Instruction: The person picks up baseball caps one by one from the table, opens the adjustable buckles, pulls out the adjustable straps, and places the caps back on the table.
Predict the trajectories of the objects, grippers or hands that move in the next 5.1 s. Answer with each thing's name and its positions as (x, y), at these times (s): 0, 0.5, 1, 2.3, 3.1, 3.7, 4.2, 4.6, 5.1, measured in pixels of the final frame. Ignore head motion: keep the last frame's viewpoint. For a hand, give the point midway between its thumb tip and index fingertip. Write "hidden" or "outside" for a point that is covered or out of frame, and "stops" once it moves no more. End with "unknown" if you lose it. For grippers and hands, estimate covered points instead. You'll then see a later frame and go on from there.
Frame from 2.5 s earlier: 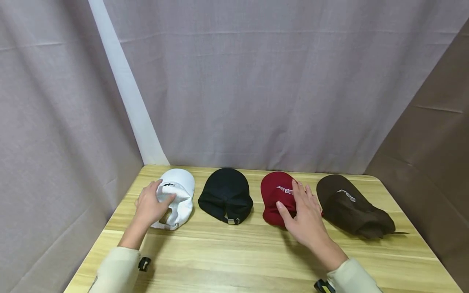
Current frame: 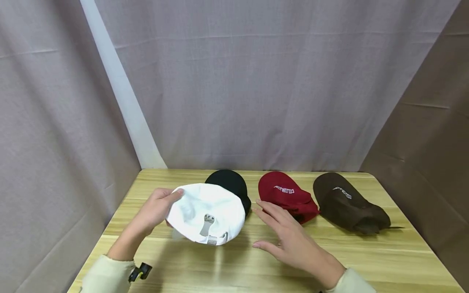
white baseball cap: (207, 214) (219, 226) (225, 241) (232, 255) stops
left hand: (194, 198) (209, 207) (214, 212) (245, 229) (247, 225) (245, 225) (242, 223) (244, 224) (247, 224)
right hand: (260, 226) (252, 226) (254, 231) stops

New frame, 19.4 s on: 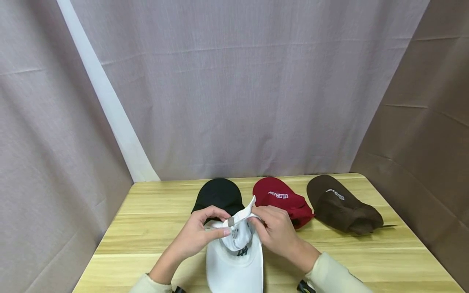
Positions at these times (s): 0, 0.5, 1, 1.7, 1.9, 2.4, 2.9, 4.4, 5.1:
right hand: (256, 215) (254, 213) (250, 217) (250, 222) (250, 222) (249, 223) (249, 219) (252, 218) (249, 223)

